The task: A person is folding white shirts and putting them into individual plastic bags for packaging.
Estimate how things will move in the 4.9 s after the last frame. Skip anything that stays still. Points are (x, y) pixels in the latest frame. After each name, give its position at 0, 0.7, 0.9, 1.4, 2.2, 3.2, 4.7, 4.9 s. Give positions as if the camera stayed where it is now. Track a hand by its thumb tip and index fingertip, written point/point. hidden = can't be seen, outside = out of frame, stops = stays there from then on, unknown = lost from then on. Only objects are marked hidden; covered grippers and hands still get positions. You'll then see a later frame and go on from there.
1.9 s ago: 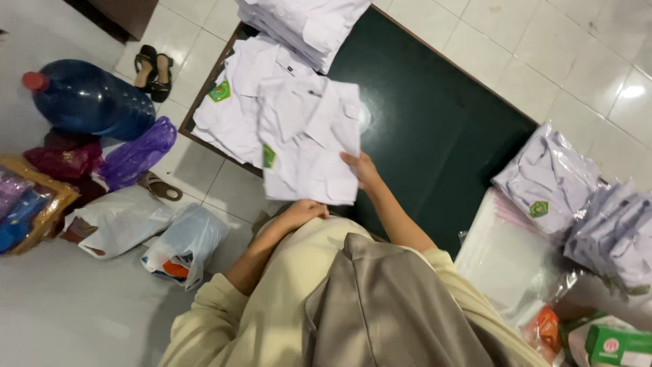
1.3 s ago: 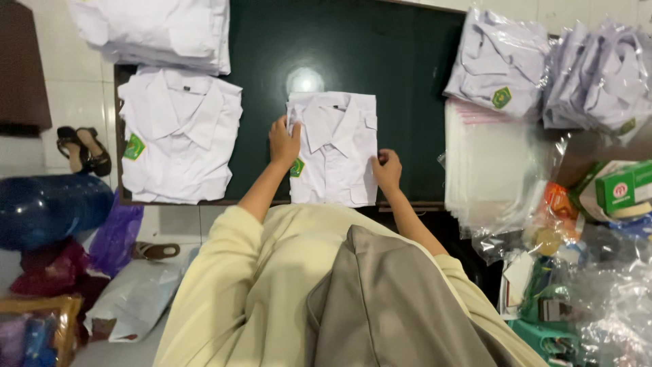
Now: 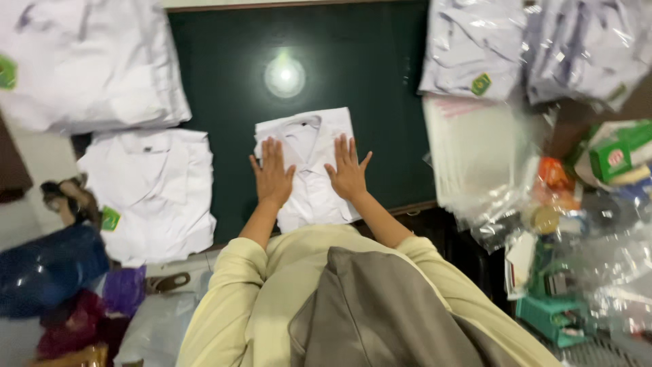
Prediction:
clear plastic bag: (477, 155) (477, 155) (484, 151) (497, 176) (262, 162) (258, 181) (257, 177) (259, 174)
left hand: (294, 170)/(278, 145) (261, 214)/(257, 194) (254, 216)/(252, 199) (255, 221)/(258, 208) (264, 207)/(269, 195) (287, 220)/(276, 193) stops
right hand: (324, 166)/(335, 142) (464, 178)/(477, 177) (467, 179)/(473, 178) (486, 164)/(481, 165) (328, 176)/(331, 177) (302, 179)/(314, 166) (309, 157)/(310, 152) (316, 152)/(319, 147)

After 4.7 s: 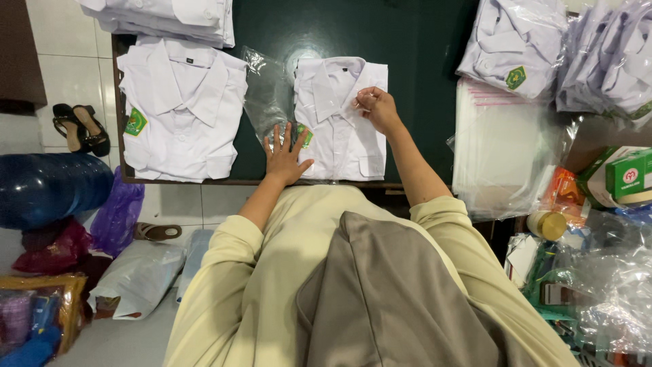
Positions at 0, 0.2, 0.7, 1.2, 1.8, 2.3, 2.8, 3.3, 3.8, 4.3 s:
clear plastic bag: (301, 110) (302, 109) (318, 115) (315, 117) (312, 121) (232, 100) (303, 88) (337, 109) (288, 102) (275, 108)
left hand: (314, 166)/(306, 137) (315, 166)/(308, 137) (329, 176)/(339, 149) (286, 143)/(278, 128) (263, 147)/(256, 130) (191, 101)/(177, 103) (337, 145)/(335, 145) (380, 167)/(371, 153) (261, 153)/(256, 142) (270, 165)/(240, 147)
right hand: (357, 100)/(358, 96) (363, 100)/(366, 96) (348, 129)/(356, 122) (352, 160)/(354, 156) (358, 163)/(362, 157) (376, 142)/(399, 135) (407, 147)/(406, 145) (384, 113)/(374, 96) (301, 175)/(289, 179) (370, 139)/(405, 125)

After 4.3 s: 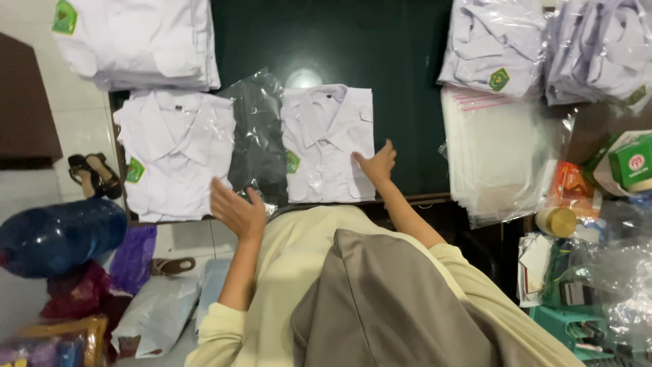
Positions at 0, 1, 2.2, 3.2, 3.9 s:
folded white shirt with green badge: (329, 144) (393, 137) (380, 152) stops
left hand: (254, 196)/(222, 183) (367, 155)/(352, 137) (373, 155)/(362, 152) (358, 174)/(348, 168) (339, 179)/(331, 171)
right hand: (352, 158)/(385, 140) (396, 142)/(434, 130) (357, 186)/(386, 150) (401, 152)/(415, 145) (409, 170)/(419, 175)

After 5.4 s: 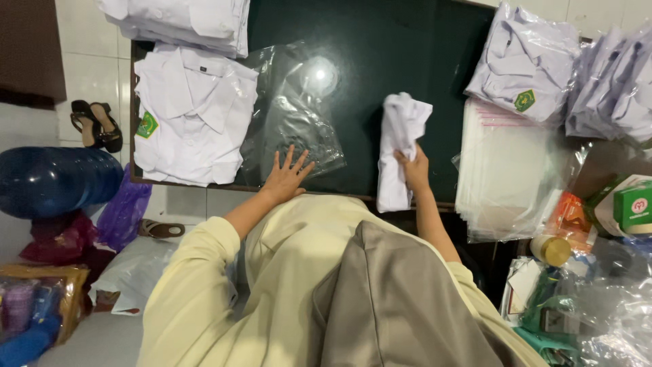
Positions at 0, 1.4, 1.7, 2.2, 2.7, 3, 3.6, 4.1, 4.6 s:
folded white shirt with green badge: (400, 153) (416, 181) (371, 182) (382, 183) (377, 190) (380, 189) (379, 170) (380, 157) (386, 166)
clear plastic bag: (290, 112) (314, 111) (320, 108) (320, 119) (324, 123) (322, 120) (341, 111) (350, 90) (340, 119)
left hand: (305, 197)/(313, 171) (339, 156)/(346, 148) (350, 139)/(355, 131) (344, 147)/(350, 142) (357, 168)/(358, 160) (353, 156)/(351, 153) (374, 183)/(382, 156) (408, 170)/(420, 146) (391, 148)/(399, 121)
right hand: (394, 158)/(407, 147) (410, 194)/(414, 182) (375, 206)/(374, 193) (389, 202)/(391, 194) (384, 209)/(381, 202) (394, 205)/(386, 197) (392, 195)/(387, 177) (382, 181)/(383, 185) (394, 186)/(386, 173)

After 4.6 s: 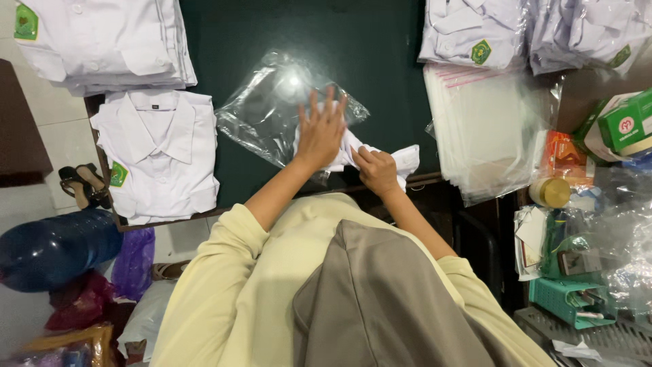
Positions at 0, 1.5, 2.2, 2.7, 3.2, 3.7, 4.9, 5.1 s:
folded white shirt with green badge: (348, 148) (351, 141) (368, 114) (394, 106) (351, 105) (338, 108) (335, 107) (334, 105)
clear plastic bag: (290, 114) (347, 111) (372, 87) (399, 103) (354, 101) (341, 106) (335, 105) (334, 104)
left hand: (345, 128)/(344, 99) (357, 177)/(367, 167) (378, 121)/(339, 79) (386, 166)/(357, 117) (347, 163)/(349, 161) (349, 170)/(319, 149) (321, 156)/(309, 155) (327, 147)/(313, 139)
right hand: (362, 165)/(351, 155) (346, 173)/(356, 153) (367, 149)/(369, 135) (392, 140)/(395, 122) (347, 115)/(353, 116) (372, 130)/(385, 107) (322, 165)/(332, 124) (329, 178)/(339, 137)

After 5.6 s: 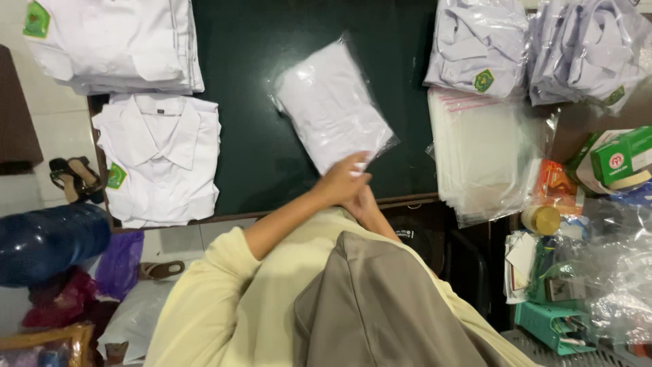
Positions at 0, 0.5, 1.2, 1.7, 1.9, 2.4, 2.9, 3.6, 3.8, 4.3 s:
folded white shirt with green badge: (332, 108) (334, 118) (361, 169) (331, 124) (326, 126) (323, 125) (323, 125) (343, 150) (348, 193) (325, 109)
clear plastic bag: (332, 106) (332, 116) (361, 171) (331, 126) (326, 128) (323, 127) (323, 127) (345, 154) (348, 191) (326, 113)
left hand: (367, 181)/(369, 158) (332, 158)/(316, 160) (324, 164)/(318, 169) (310, 179)/(291, 165) (300, 188)/(285, 178) (298, 194)/(284, 178) (302, 199)/(283, 177) (299, 182)/(296, 191) (289, 190)/(283, 209) (285, 160)/(282, 178)
right hand: (350, 182)/(347, 180) (372, 138)/(378, 150) (411, 161)/(407, 166) (372, 190)/(379, 188) (358, 166)/(371, 146) (266, 110)/(269, 77) (330, 92)/(350, 67) (412, 188)/(418, 194) (419, 191)/(426, 202) (387, 163)/(393, 168)

